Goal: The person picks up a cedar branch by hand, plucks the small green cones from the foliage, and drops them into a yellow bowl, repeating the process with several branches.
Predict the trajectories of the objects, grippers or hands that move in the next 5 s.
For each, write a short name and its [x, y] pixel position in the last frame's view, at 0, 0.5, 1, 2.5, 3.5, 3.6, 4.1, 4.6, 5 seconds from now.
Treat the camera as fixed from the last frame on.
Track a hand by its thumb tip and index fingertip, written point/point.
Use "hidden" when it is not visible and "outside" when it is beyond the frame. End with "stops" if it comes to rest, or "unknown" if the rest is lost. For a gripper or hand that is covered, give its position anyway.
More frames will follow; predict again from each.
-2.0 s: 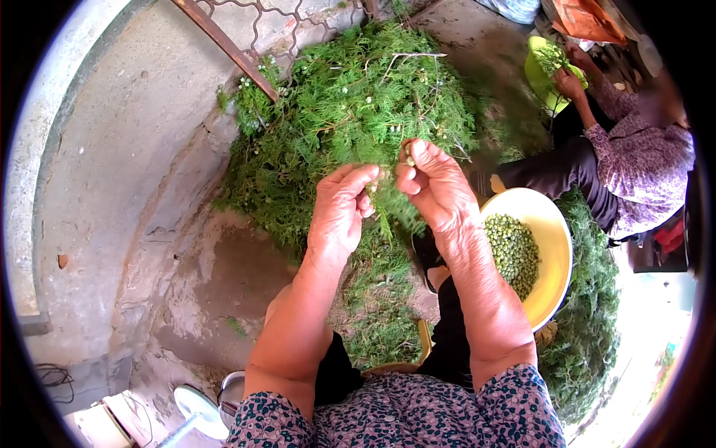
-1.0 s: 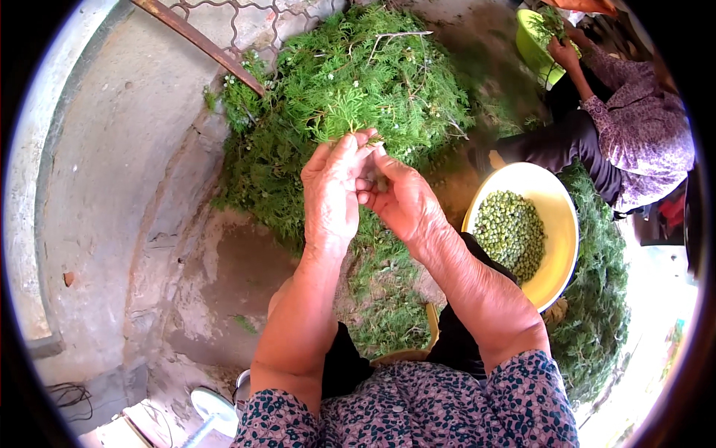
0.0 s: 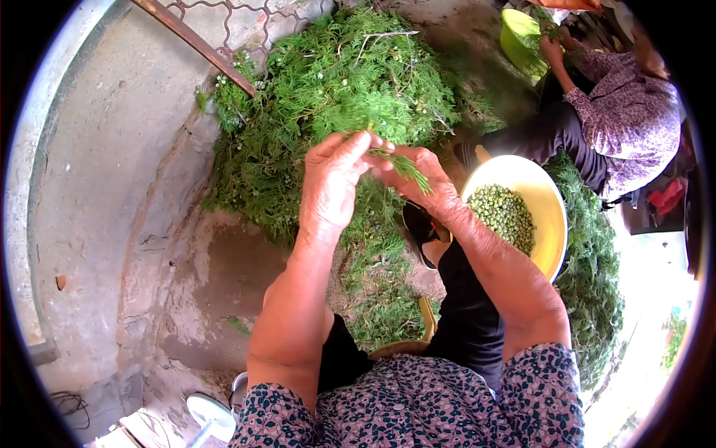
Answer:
cedar branch with green cones: [369, 129] [397, 109] [373, 114] [334, 122] [352, 116] [352, 117] [343, 122] [353, 122] [350, 123]
left hand: [361, 136]/[375, 140] [365, 148]/[371, 153] [332, 127]/[341, 126] [343, 139]/[334, 127] [376, 158]/[366, 135] [377, 157]/[365, 133] [371, 162]/[357, 134] [375, 164]/[357, 132] [377, 162]/[366, 140]
right hand: [386, 173]/[390, 158] [437, 127]/[423, 126] [401, 156]/[386, 156] [364, 162]/[362, 165] [391, 137]/[392, 132] [390, 141]/[391, 137] [427, 113]/[427, 108] [400, 151]/[396, 143] [393, 157]/[389, 146]

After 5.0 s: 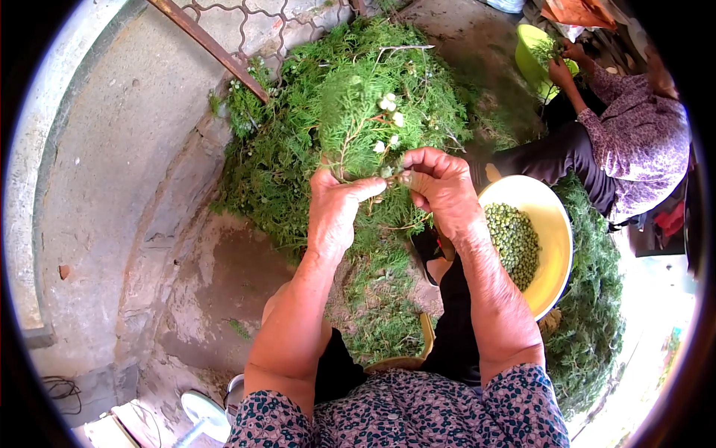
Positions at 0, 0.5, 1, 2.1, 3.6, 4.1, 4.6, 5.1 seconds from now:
cedar branch with green cones: [360, 140] [350, 144] [361, 142] [367, 149] [361, 148] [374, 151] [393, 179] [402, 229]
left hand: [385, 181]/[375, 158] [379, 178]/[369, 159] [386, 183]/[375, 161] [393, 175]/[390, 170] [386, 175]/[385, 172] [394, 183]/[393, 177] [405, 203]/[401, 210] [406, 239]/[398, 255]
right hand: [402, 177]/[398, 165] [439, 138]/[439, 134] [386, 174]/[388, 169] [411, 153]/[407, 153] [434, 141]/[430, 144] [404, 159]/[406, 168] [505, 167]/[495, 165] [562, 247]/[561, 238]

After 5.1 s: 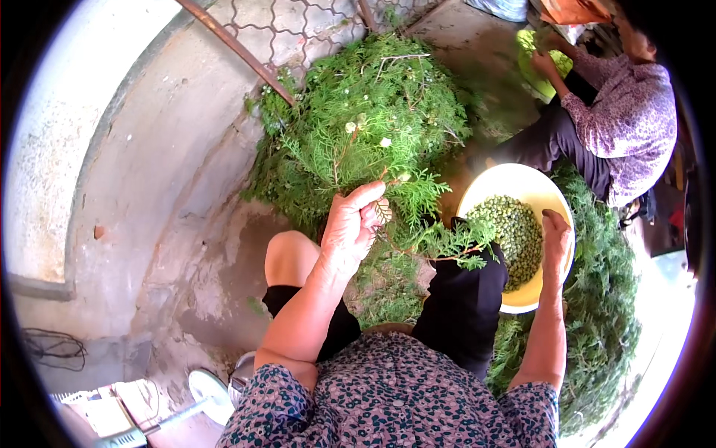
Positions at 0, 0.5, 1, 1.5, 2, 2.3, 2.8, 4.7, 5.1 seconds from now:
cedar branch with green cones: [369, 174] [388, 212] [382, 192] [368, 106] [363, 107] [369, 105] [373, 112] [361, 111] [361, 104]
left hand: [374, 182]/[367, 193] [396, 223]/[391, 227] [393, 203]/[390, 202] [367, 109]/[374, 112] [371, 107]/[375, 110] [381, 112]/[380, 108] [387, 118]/[384, 121] [369, 110]/[362, 117] [369, 109]/[380, 121]
right hand: [545, 217]/[545, 210] [451, 215]/[450, 205] [415, 213]/[420, 189] [376, 118]/[384, 87] [411, 102]/[405, 96] [403, 99]/[398, 103] [429, 85]/[430, 87] [417, 96]/[412, 103] [386, 109]/[384, 117]

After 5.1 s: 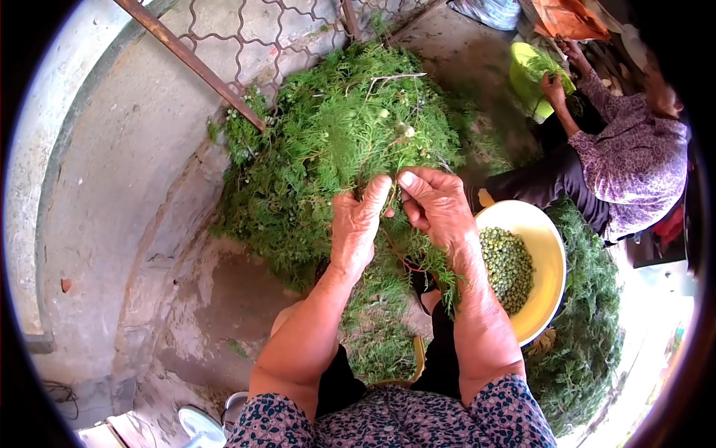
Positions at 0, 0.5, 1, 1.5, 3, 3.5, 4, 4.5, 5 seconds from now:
cedar branch with green cones: [369, 162] [394, 166] [370, 168] [348, 167] [357, 167] [366, 173] [353, 176] [348, 175] [358, 174]
left hand: [384, 178]/[392, 186] [431, 234]/[411, 188] [390, 190]/[385, 172] [374, 176]/[366, 165] [384, 183]/[377, 175] [395, 188]/[389, 184] [374, 172]/[368, 171] [367, 178]/[357, 176] [372, 195]/[341, 179]
right hand: [404, 173]/[396, 177] [398, 189]/[401, 199] [379, 215]/[384, 201] [404, 187]/[407, 184] [440, 161]/[422, 163] [405, 170]/[401, 161] [401, 181]/[397, 173] [431, 166]/[426, 161] [436, 155]/[423, 153]

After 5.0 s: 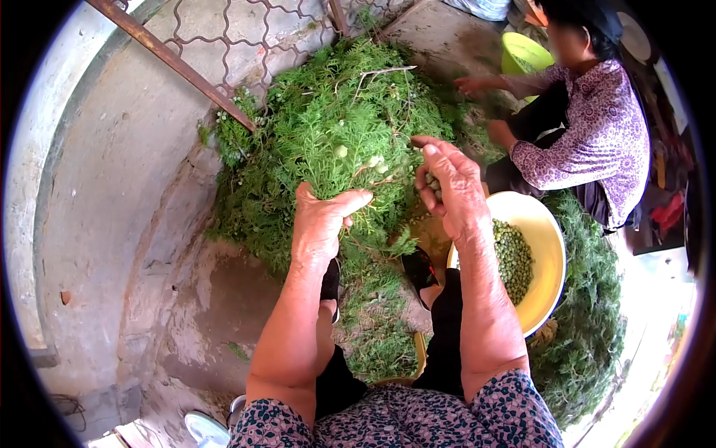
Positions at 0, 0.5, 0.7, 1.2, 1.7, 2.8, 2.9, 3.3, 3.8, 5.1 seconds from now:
cedar branch with green cones: [349, 170] [351, 169] [359, 168] [334, 165] [328, 170] [325, 162] [322, 163] [322, 165] [335, 171] [335, 175]
left hand: [365, 192]/[333, 176] [361, 193]/[341, 175] [373, 197]/[362, 183] [358, 180]/[339, 165] [357, 186]/[346, 168] [359, 180]/[349, 163] [358, 178]/[346, 159] [356, 178]/[342, 161] [367, 182]/[354, 168] [354, 186]/[334, 171]
right hand: [429, 148]/[416, 146] [410, 163]/[406, 166] [422, 160]/[423, 162] [518, 217]/[516, 212] [534, 277]/[533, 270] [382, 184]/[382, 170] [381, 190]/[379, 178] [372, 197]/[375, 188] [382, 181]/[382, 181] [424, 159]/[415, 167]

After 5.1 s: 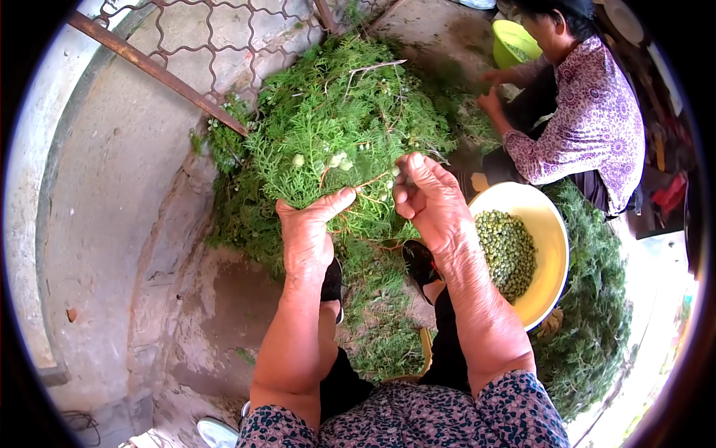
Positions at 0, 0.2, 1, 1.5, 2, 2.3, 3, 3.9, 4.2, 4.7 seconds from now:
cedar branch with green cones: [324, 179] [328, 180] [321, 177] [322, 176] [327, 175] [331, 176] [355, 187] [359, 181] [351, 186] [346, 182]
left hand: [345, 189]/[324, 175] [352, 192]/[333, 173] [340, 183]/[316, 170] [342, 182]/[329, 168] [344, 179]/[331, 172] [351, 182]/[334, 170] [385, 208]/[372, 172] [387, 191]/[376, 169] [377, 195]/[363, 171] [373, 187]/[363, 171]
right hand: [414, 157]/[405, 165] [405, 161]/[400, 170] [396, 173]/[389, 171] [428, 153]/[426, 157] [383, 182]/[377, 182] [416, 163]/[412, 169] [388, 176]/[388, 160] [406, 160]/[396, 169] [445, 137]/[430, 154] [376, 193]/[379, 170]

